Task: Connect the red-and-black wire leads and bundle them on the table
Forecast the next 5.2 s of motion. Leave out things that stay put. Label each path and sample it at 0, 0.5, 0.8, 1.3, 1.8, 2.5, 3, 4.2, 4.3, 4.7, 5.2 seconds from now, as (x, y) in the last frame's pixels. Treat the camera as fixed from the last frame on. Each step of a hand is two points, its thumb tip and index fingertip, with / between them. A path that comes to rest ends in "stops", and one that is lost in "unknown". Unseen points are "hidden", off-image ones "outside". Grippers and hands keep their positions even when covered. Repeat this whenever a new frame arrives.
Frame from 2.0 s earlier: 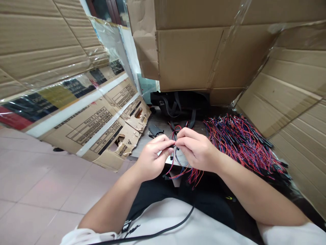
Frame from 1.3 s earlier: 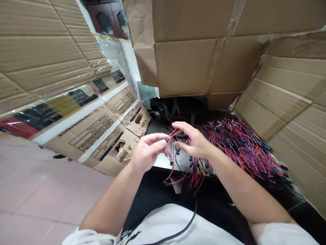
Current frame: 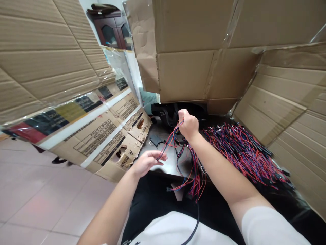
red, black and blue wire harness: (172, 136) (176, 135) (183, 139) (192, 136) (191, 136) (185, 143) (184, 146) (181, 141) stops
left hand: (160, 163)/(166, 156) (170, 147)/(168, 145) (173, 159)/(168, 146) (159, 143)/(158, 147) (166, 144)/(158, 135) (170, 142)/(172, 147) (169, 140)/(166, 148) (169, 137)/(169, 144) (169, 137)/(170, 144) (169, 138)/(172, 140) (172, 137)/(174, 135)
right hand: (180, 111)/(179, 114) (184, 117)/(182, 119) (199, 111)/(190, 118) (203, 109)/(194, 117) (194, 113)/(187, 119) (186, 115)/(181, 122) (173, 138)/(173, 128) (180, 133)/(180, 128) (179, 133)/(180, 128) (178, 133)/(180, 126) (175, 134)/(182, 125)

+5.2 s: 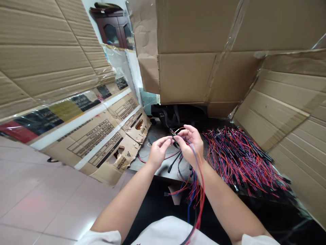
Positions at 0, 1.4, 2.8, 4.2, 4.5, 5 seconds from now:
red, black and blue wire harness: (180, 144) (175, 151) (155, 129) (163, 143) (169, 147) (169, 143)
left hand: (171, 139)/(174, 138) (177, 134)/(176, 137) (139, 102)/(136, 102) (158, 112)/(156, 110) (166, 125)/(164, 122) (165, 116)/(163, 113)
right hand: (175, 137)/(182, 127) (178, 137)/(178, 140) (187, 165)/(177, 164) (191, 177)/(187, 186) (173, 179)/(169, 186) (167, 188)/(165, 198)

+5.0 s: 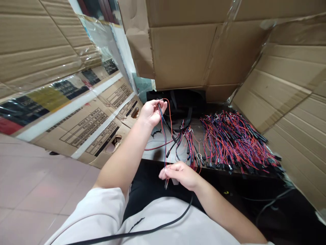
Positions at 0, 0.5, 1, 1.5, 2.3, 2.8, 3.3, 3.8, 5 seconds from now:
red, black and blue wire harness: (164, 129) (171, 138) (176, 139) stops
left hand: (160, 102)/(157, 99) (166, 121)/(164, 121) (170, 158)/(171, 161) (176, 167)/(173, 166) (171, 164)/(170, 160) (172, 165)/(172, 161) stops
right hand: (164, 171)/(162, 179) (170, 165)/(167, 174) (174, 154)/(170, 161) (173, 153)/(168, 158) (174, 158)/(177, 154) (174, 157)/(180, 155) (173, 158)/(179, 155) (174, 160)/(177, 153) (174, 159)/(181, 152)

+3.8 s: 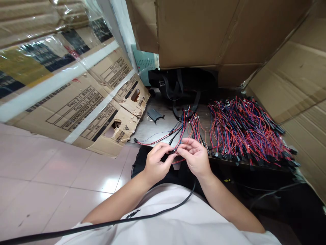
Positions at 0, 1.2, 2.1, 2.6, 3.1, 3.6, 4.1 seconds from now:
left hand: (176, 153)/(177, 150) (176, 154)/(177, 150) (175, 153)/(177, 149) (172, 148)/(171, 145) (171, 146)/(172, 146) (167, 142)/(165, 140) (164, 141)/(162, 139)
right hand: (178, 149)/(182, 141) (179, 148)/(186, 141) (176, 147)/(183, 139) (174, 146)/(182, 139) (174, 144)/(179, 139) (176, 141)/(171, 143) (172, 139)/(168, 142)

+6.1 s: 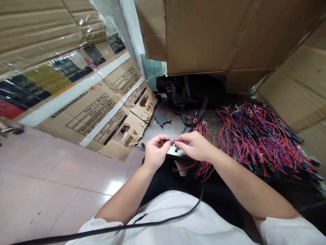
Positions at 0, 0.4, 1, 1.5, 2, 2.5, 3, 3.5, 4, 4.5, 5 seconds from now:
red, black and blue wire harness: (185, 131) (185, 129) (185, 128) (185, 128) (185, 128) (184, 129) (185, 131) (177, 142) (175, 144) stops
left hand: (172, 142)/(170, 139) (172, 144)/(171, 141) (171, 147)/(171, 143) (171, 148)/(172, 145) (171, 147)/(171, 144) (172, 148)/(172, 146) (172, 150)/(173, 148) (172, 153)/(172, 153) (170, 154)/(171, 151) (168, 154)/(171, 153) (169, 157)/(173, 156)
right hand: (176, 143)/(174, 146) (178, 143)/(181, 146) (176, 145)/(180, 149) (175, 146)/(179, 149) (178, 142)/(180, 145) (180, 144)/(172, 148) (176, 148)/(173, 149) (178, 151)/(174, 153) (179, 151)/(175, 154) (180, 151)/(177, 156) (181, 154)/(181, 161)

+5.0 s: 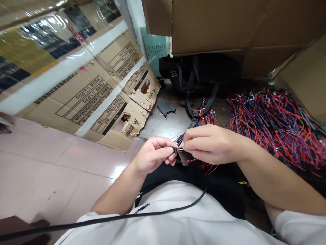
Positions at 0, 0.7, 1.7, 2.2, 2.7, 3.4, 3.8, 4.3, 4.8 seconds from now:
left hand: (175, 151)/(179, 150) (176, 151)/(179, 150) (176, 150)/(179, 147) (178, 151)/(180, 147) (175, 147)/(178, 143) (176, 148)/(180, 147) (173, 145)/(177, 145) stops
right hand: (189, 149)/(189, 155) (189, 151)/(192, 157) (187, 148)/(183, 154) (189, 148)/(187, 154) (188, 144)/(188, 150) (190, 143)/(187, 149) (191, 147)/(186, 149) stops

